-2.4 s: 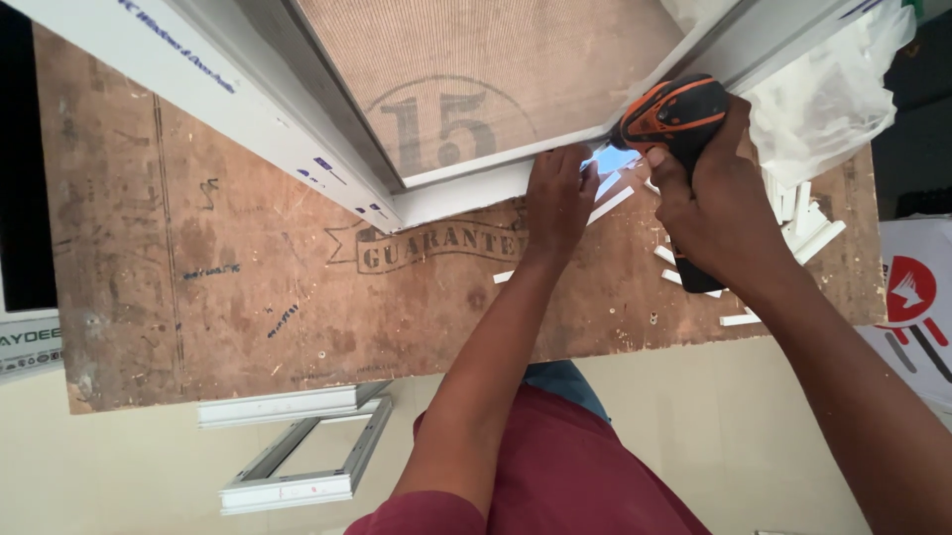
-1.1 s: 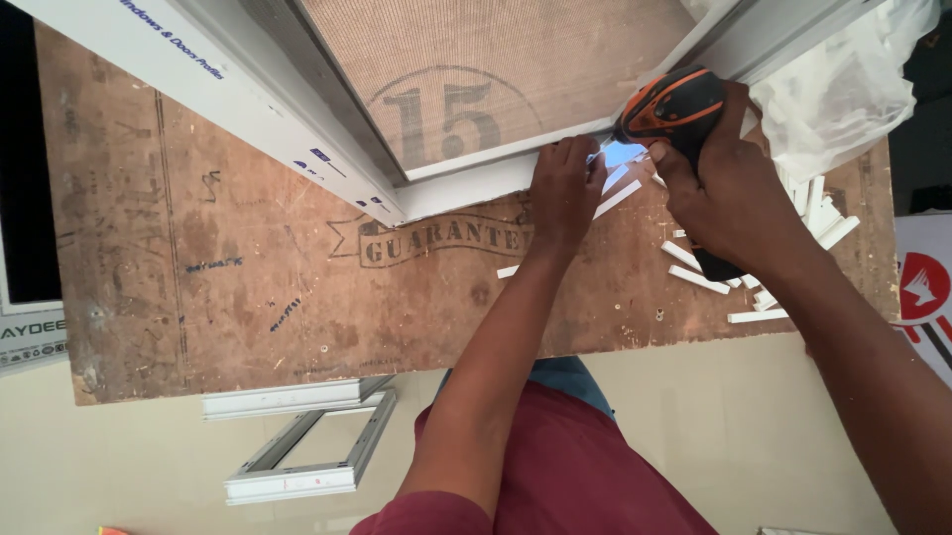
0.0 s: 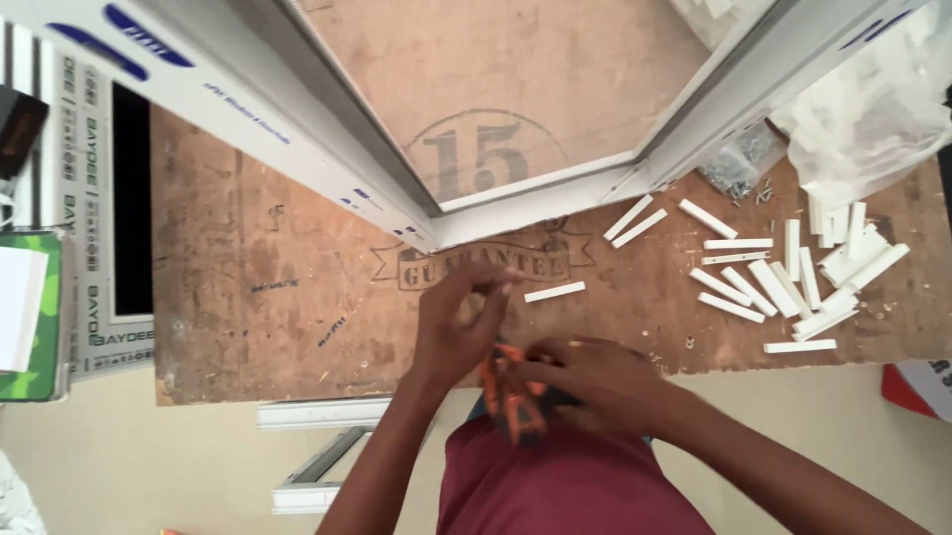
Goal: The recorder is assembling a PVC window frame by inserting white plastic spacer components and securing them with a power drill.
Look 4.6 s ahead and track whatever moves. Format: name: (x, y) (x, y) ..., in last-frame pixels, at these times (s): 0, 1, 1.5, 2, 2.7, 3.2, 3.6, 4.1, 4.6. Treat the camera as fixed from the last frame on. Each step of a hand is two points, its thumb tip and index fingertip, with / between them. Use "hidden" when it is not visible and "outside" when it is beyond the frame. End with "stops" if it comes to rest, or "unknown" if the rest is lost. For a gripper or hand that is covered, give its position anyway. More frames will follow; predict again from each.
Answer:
orange and black cordless drill: (518, 389) (424, 342) stops
white plastic spacer strip: (555, 293) (553, 277) (586, 191) (610, 178) stops
white plastic spacer strip: (628, 217) (628, 217) (628, 217) (628, 217) (628, 217) (628, 217) (628, 217) (597, 226) (568, 188)
left hand: (506, 286)/(509, 272) (528, 292)/(533, 272) (564, 213)/(564, 192) (585, 210)/(592, 186) (584, 200)/(597, 179) (590, 209)/(597, 184) (588, 212)/(597, 167) (580, 247)/(571, 225) (549, 211)/(554, 194)
right hand: (554, 410)/(508, 361) (583, 288)/(572, 267) (614, 264)/(616, 238) (613, 267)/(613, 240) (613, 268)/(612, 240) (616, 249)/(656, 209) (609, 251)/(662, 199) (578, 252)/(620, 195) (588, 260)/(622, 212)

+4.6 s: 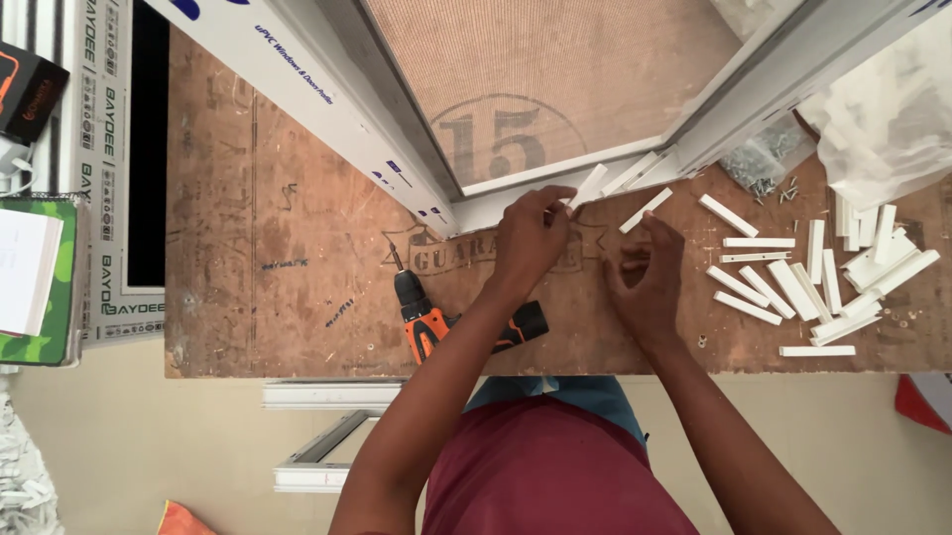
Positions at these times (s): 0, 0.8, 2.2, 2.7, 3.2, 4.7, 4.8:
white plastic spacer strip: (588, 186) (612, 179) (584, 210) (614, 181) (620, 177) (610, 183) (610, 183)
white plastic spacer strip: (646, 210) (646, 210) (646, 210) (646, 210) (646, 210) (649, 228) (646, 235)
left hand: (567, 209)/(572, 191) (589, 204)/(591, 188) (592, 242)/(588, 209) (588, 202)/(595, 189) (593, 212)/(605, 177) (587, 233)/(585, 185) (594, 244)/(591, 209)
right hand: (604, 260)/(643, 212) (612, 260)/(642, 213) (594, 223)/(588, 217) (633, 241)/(628, 233) (645, 226)/(645, 213) (625, 239)/(663, 200) (627, 243)/(661, 209)

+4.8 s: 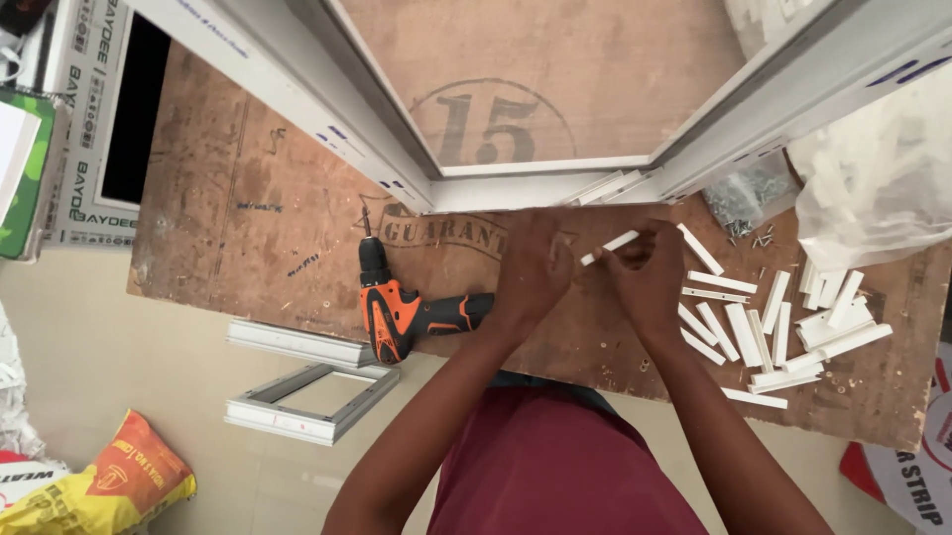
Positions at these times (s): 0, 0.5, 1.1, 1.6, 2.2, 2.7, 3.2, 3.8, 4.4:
white plastic spacer strip: (610, 247) (609, 261) (587, 262) (557, 189) (582, 187) (583, 188) (584, 182) stops
left hand: (561, 246)/(564, 210) (576, 281)/(580, 271) (561, 274)/(566, 259) (532, 208)/(533, 193) (561, 207)/(565, 194) (554, 211)/(567, 191) (554, 208)/(568, 187) stops
right hand: (597, 252)/(638, 226) (618, 267)/(630, 241) (603, 266)/(613, 245) (606, 261)/(618, 236) (608, 258)/(617, 233) (586, 218)/(630, 201) (585, 206)/(630, 200) (585, 206)/(628, 185) (589, 204)/(635, 188)

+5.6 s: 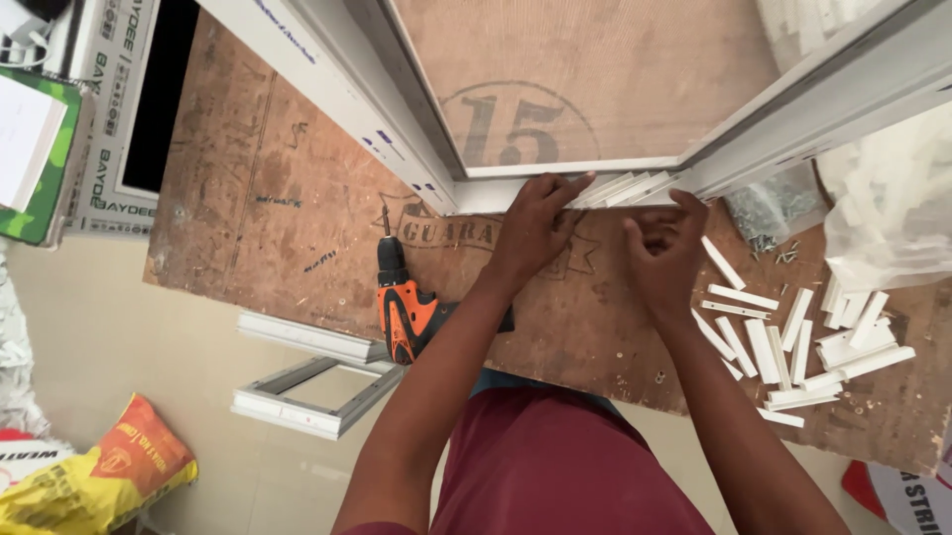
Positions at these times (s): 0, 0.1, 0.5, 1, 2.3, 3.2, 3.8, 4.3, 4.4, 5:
orange and black cordless drill: (405, 312) (405, 312) (405, 312) (405, 312) (405, 312) (412, 307) (417, 329) (526, 376) (533, 379) (546, 367)
small metal screw: hidden hidden hidden hidden hidden hidden (603, 305) (593, 321) (602, 326) (620, 294)
left hand: (574, 214)/(590, 172) (575, 214)/(589, 172) (567, 216)/(580, 172) (568, 213)/(581, 184) (570, 211)/(580, 197) (429, 260)/(391, 233) (412, 296)/(380, 282) (538, 374)/(528, 332) (550, 378)/(537, 333) (568, 366)/(548, 319)
right hand: (630, 222)/(673, 193) (650, 231)/(691, 203) (698, 268)/(718, 240) (689, 276)/(704, 247) (765, 264)/(785, 249) (775, 274)/(770, 265) (613, 299)/(615, 281) (603, 324)/(606, 309) (610, 323)/(613, 306) (603, 344)/(635, 285)

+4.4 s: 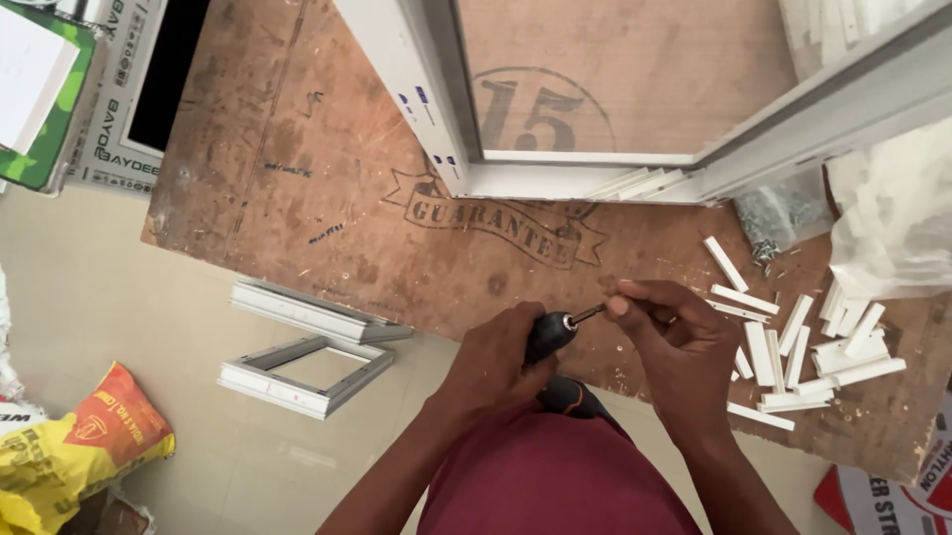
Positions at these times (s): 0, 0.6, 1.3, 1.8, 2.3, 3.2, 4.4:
orange and black cordless drill: (533, 360) (546, 347) (695, 356) (720, 336) (693, 223) (659, 167) (640, 147)
white plastic spacer strip: (616, 183) (616, 183) (616, 183) (603, 182) (597, 183) (585, 191) (587, 191)
small metal screw: (608, 305) (626, 277) (653, 234) (675, 201) (589, 182) (557, 183) (551, 184)
left hand: (551, 358)/(540, 312) (570, 347)/(552, 300) (582, 227)/(581, 205) (572, 203)/(575, 193) stops
right hand: (617, 303)/(620, 286) (607, 324)/(642, 268) (683, 395)/(728, 313) (703, 366)/(749, 288) (667, 272)/(721, 192) (630, 204)/(679, 164) (614, 190)/(662, 140)

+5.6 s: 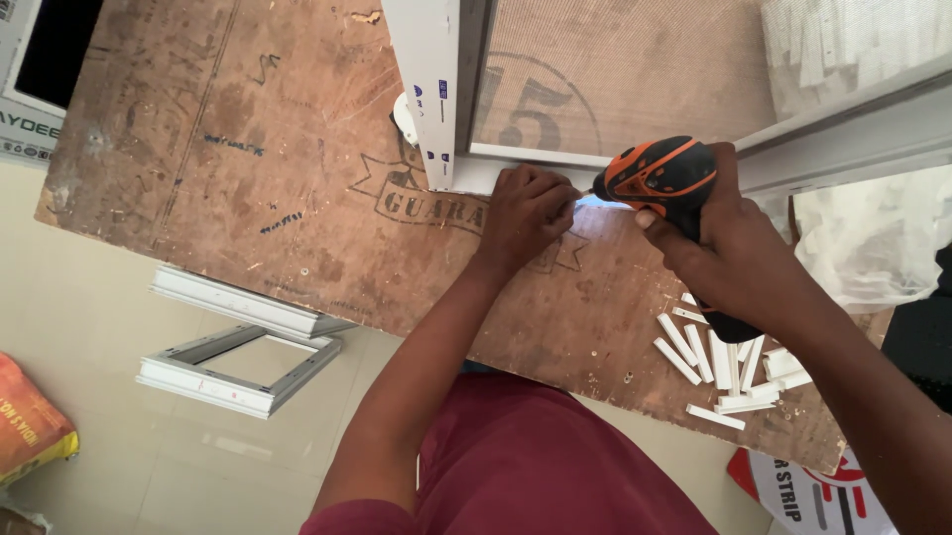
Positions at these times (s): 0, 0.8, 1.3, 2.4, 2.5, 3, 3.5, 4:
orange and black cordless drill: (663, 175) (789, 221) (812, 429) (853, 392) (845, 386) (815, 368) (741, 186) (717, 168)
white plastic spacer strip: (586, 201) (595, 188) (599, 185) (599, 185) (599, 185) (599, 185) (612, 193) (610, 191)
small metal screw: hidden hidden hidden (680, 254) (668, 254) (640, 259) (630, 184) (616, 182)
left hand: (569, 204)/(572, 194) (571, 209)/(573, 189) (736, 282)/(753, 269) (670, 243)/(669, 242) (652, 244)/(655, 245) (631, 252)/(641, 244) (590, 210)/(623, 178) (595, 210)/(615, 175)
right hand: (642, 221)/(689, 169) (764, 279)/(751, 233) (800, 466)/(815, 419) (814, 419)/(829, 374) (801, 414)/(817, 366) (773, 402)/(786, 345) (715, 228)/(749, 187) (685, 208)/(742, 168)

